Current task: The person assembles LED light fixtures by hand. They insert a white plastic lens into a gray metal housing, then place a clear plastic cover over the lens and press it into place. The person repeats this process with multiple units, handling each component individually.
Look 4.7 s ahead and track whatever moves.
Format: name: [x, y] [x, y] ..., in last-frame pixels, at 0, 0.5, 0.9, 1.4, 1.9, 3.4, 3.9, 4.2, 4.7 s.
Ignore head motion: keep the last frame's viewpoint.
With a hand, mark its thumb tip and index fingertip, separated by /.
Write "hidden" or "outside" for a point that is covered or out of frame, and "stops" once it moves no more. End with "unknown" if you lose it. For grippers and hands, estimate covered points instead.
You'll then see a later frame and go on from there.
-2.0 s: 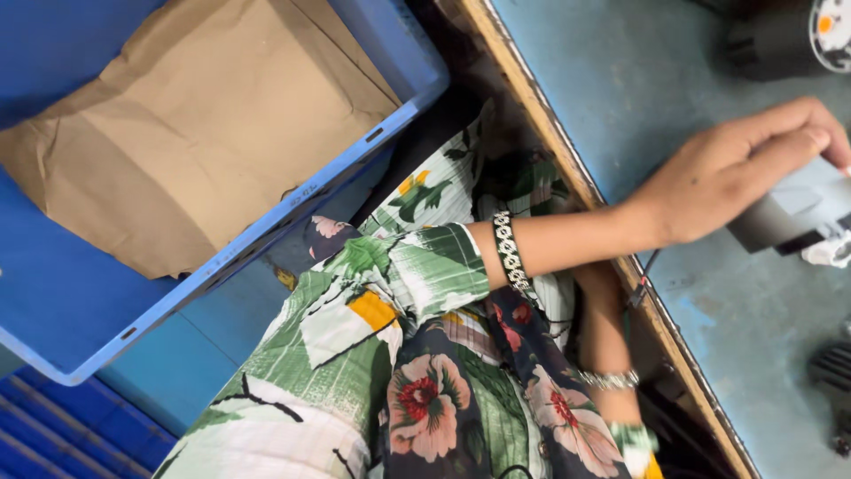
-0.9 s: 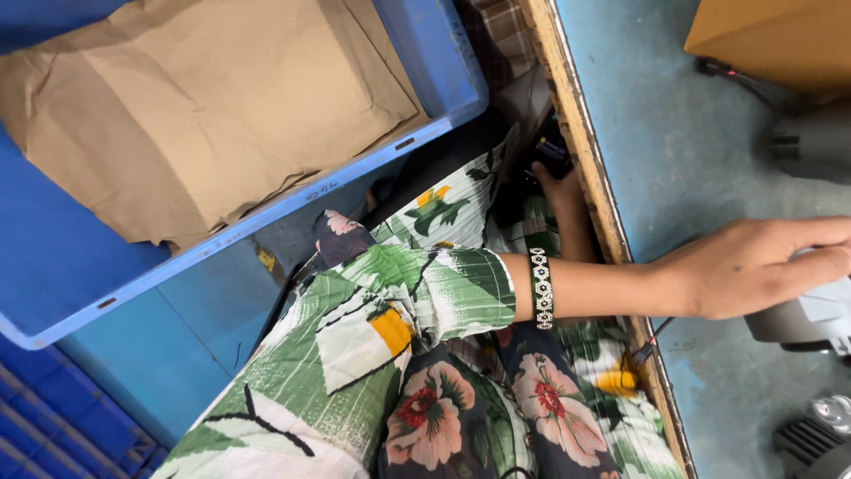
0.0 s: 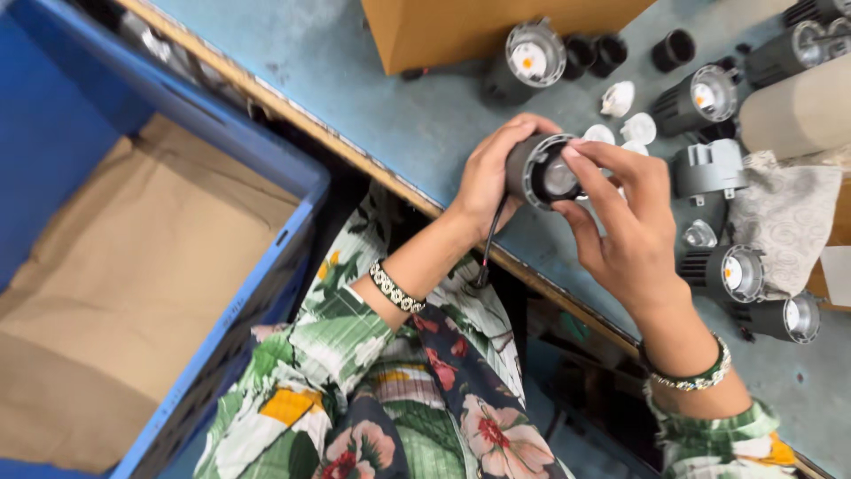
gray LED housing with black ring: [543, 170] [537, 159] [539, 164] [554, 156] [547, 163] [550, 156] [544, 166] [551, 163] [535, 154]
left hand: [521, 125]/[550, 135] [495, 124]/[524, 126] [494, 129]/[520, 128] [499, 108]/[520, 117] [498, 119]/[521, 130] [511, 114]/[534, 122] [515, 133]/[533, 138] [526, 132]/[537, 134] [506, 123]/[526, 124]
right hand: [557, 200]/[568, 155] [540, 185]/[577, 133] [562, 192]/[568, 145] [579, 185]/[602, 129] [572, 199]/[592, 151] [560, 189]/[586, 132] [555, 180]/[571, 141] [570, 178]/[585, 138] [545, 170]/[564, 129]

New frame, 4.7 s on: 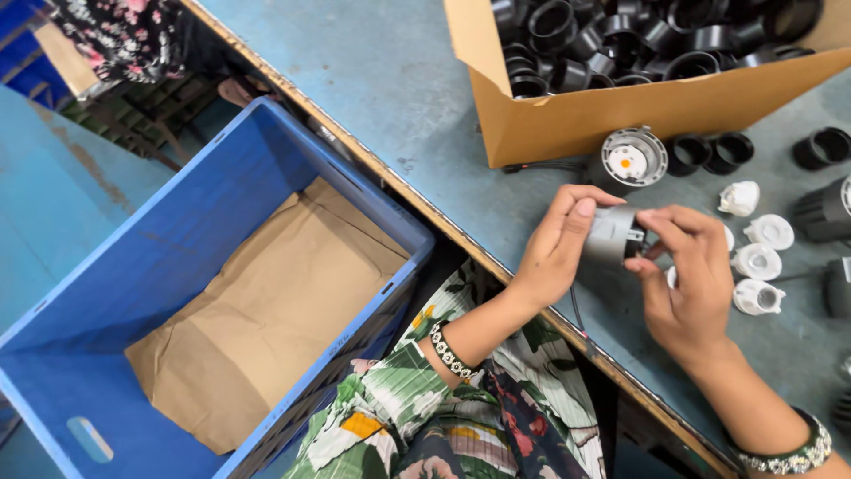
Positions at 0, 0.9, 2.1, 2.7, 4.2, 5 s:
gray LED housing with black ring: [614, 234] [632, 235] hidden hidden [618, 226] [394, 27]
left hand: [585, 204]/[610, 205] [567, 187]/[594, 198] [666, 261]/[676, 269] [679, 271]/[695, 283] [565, 193]/[584, 202] [415, 34]/outside
right hand: [626, 251]/[646, 215] [613, 264]/[641, 219] [548, 247]/[551, 222] [563, 251]/[568, 225] [620, 253]/[635, 209] [602, 278]/[602, 251]

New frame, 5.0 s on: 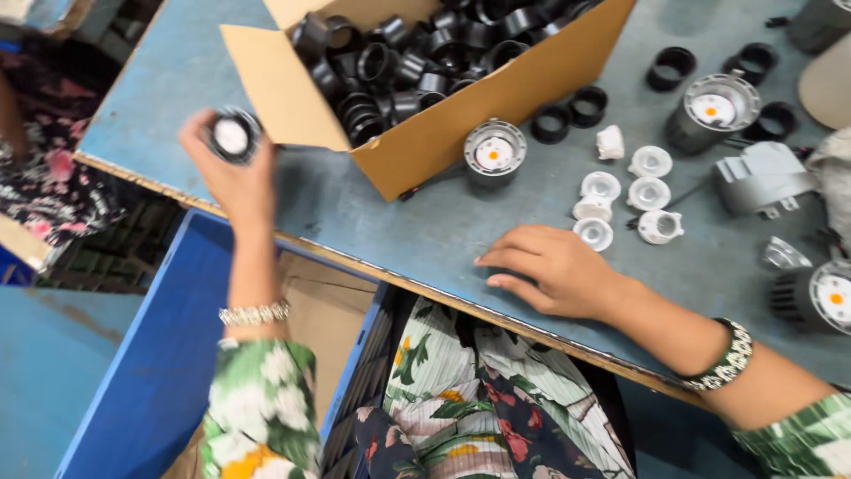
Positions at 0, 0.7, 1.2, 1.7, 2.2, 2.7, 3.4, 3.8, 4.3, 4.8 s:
gray LED housing with black ring: [233, 136] [233, 108] [233, 108] [233, 108] hidden hidden hidden hidden hidden hidden
dark gray LED housing: [493, 152] [493, 152] [488, 158] [497, 223] [492, 257] [500, 263] [498, 262] [500, 261] [486, 263] [530, 260]
white plastic lens: [593, 234] [593, 234] [593, 234] [561, 215] [529, 240] [508, 257] [498, 261] [493, 262] [488, 262] [534, 256]
left hand: [266, 128]/[212, 114] [240, 196]/[236, 190] [504, 191]/[456, 139] [520, 257]/[473, 200] [486, 303]/[489, 215] [512, 310]/[496, 231] [513, 302]/[490, 229] [511, 302]/[491, 232] [492, 303]/[474, 226] [527, 287]/[521, 231]
right hand: [493, 285]/[483, 262] [525, 230]/[531, 216] [592, 269]/[548, 234] [566, 223]/[555, 179] [548, 262]/[526, 222] [522, 277]/[509, 237] [510, 282]/[488, 247] [514, 281]/[489, 246] [524, 279]/[512, 219] [525, 307]/[537, 229]

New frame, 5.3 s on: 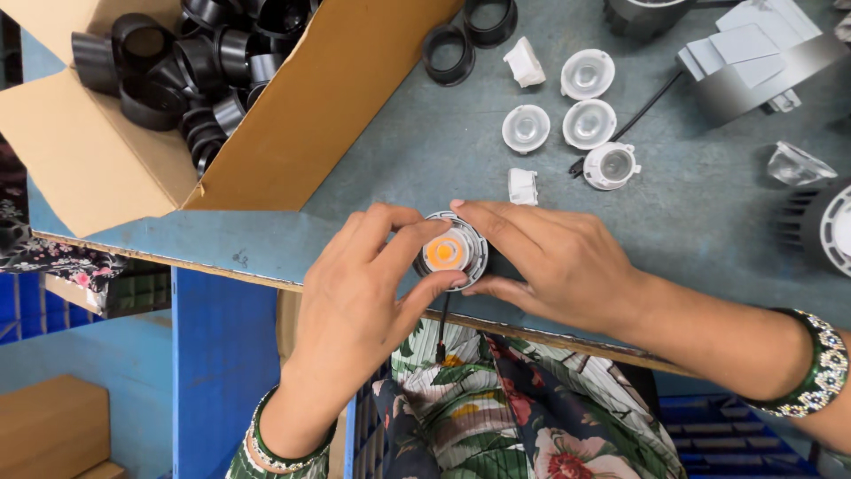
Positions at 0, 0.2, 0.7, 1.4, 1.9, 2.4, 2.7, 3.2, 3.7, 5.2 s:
dark gray LED housing: [449, 251] [452, 251] [454, 255] [461, 260] [460, 254] [443, 234] [445, 238] [449, 237] [449, 239] [414, 248]
white plastic lens: [445, 251] [448, 250] [450, 254] [455, 258] [458, 255] [443, 233] [445, 237] [449, 237] [449, 238] [409, 253]
left hand: [458, 278]/[439, 228] [460, 277]/[440, 229] [460, 281]/[443, 231] [462, 288]/[458, 231] [453, 286]/[449, 234] [426, 227]/[441, 188] [428, 232]/[442, 199] [431, 230]/[440, 206] [432, 232]/[440, 206] [440, 291]/[390, 212]
right hand: [476, 292]/[462, 205] [479, 293]/[463, 207] [489, 297]/[461, 209] [483, 300]/[465, 211] [473, 295]/[471, 247] [449, 279]/[449, 233] [454, 281]/[450, 236] [459, 276]/[455, 235] [455, 281]/[455, 243] [436, 273]/[399, 240]

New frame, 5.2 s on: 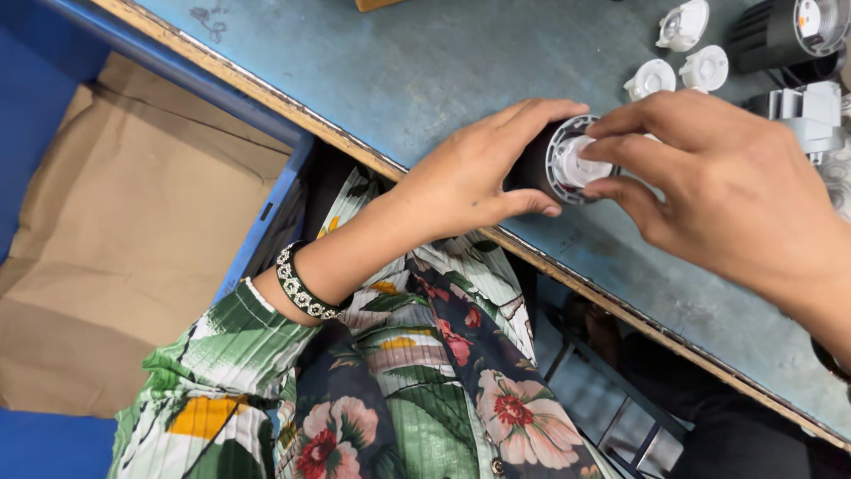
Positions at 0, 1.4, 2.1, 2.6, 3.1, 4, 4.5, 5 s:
dark gray LED housing: [568, 160] [580, 162] [602, 171] [582, 185] [577, 196] [576, 210] [576, 216] [571, 219]
white plastic lens: [582, 160] [592, 162] [591, 171] [564, 187] [558, 196] [574, 210] [576, 219] [574, 218]
left hand: [556, 217]/[577, 106] [575, 214]/[585, 109] [571, 221]/[600, 117] [534, 214]/[590, 136] [555, 235]/[592, 152] [561, 241]/[584, 176] [557, 243]/[583, 198] [562, 242]/[578, 190]
right hand: [599, 192]/[592, 139] [590, 194]/[598, 137] [585, 230]/[634, 133] [579, 236]/[624, 148] [570, 240]/[609, 155] [571, 242]/[602, 169] [553, 243]/[583, 169] [558, 252]/[578, 169]

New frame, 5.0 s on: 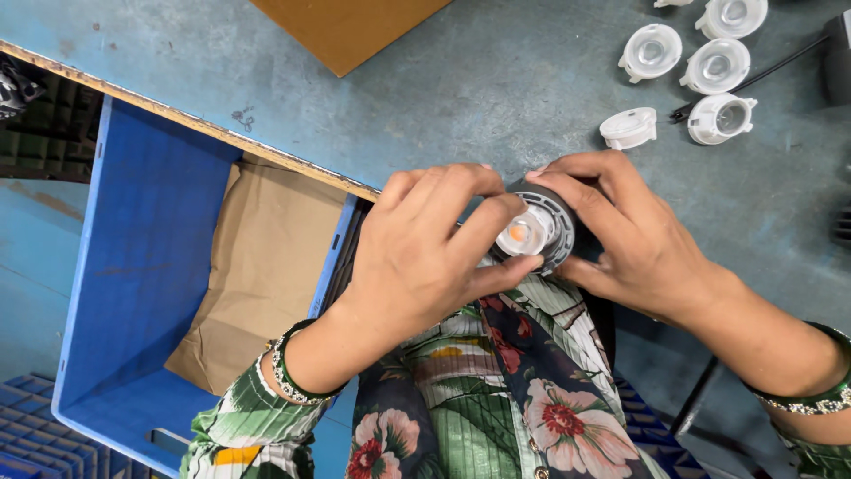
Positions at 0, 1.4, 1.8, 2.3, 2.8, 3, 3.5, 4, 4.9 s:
dark gray LED housing: [535, 229] [533, 231] [534, 235] [534, 231] [549, 221] [551, 211] [490, 223] [510, 214] [515, 207]
white plastic lens: [523, 232] [526, 235] [526, 239] [528, 234] [549, 224] [550, 210] [524, 211] [520, 209] [512, 208]
left hand: [522, 255]/[512, 205] [522, 268]/[521, 206] [510, 266]/[521, 211] [513, 260]/[525, 208] [511, 250]/[535, 198] [538, 239]/[541, 184] [484, 279]/[467, 154] [510, 273]/[485, 159] [526, 253]/[491, 160]
right hand: [549, 258]/[536, 174] [545, 269]/[536, 182] [549, 272]/[535, 184] [549, 270]/[535, 181] [553, 263]/[548, 167] [542, 254]/[567, 173] [533, 243]/[534, 223] [540, 229]/[511, 188] [533, 228]/[495, 196]

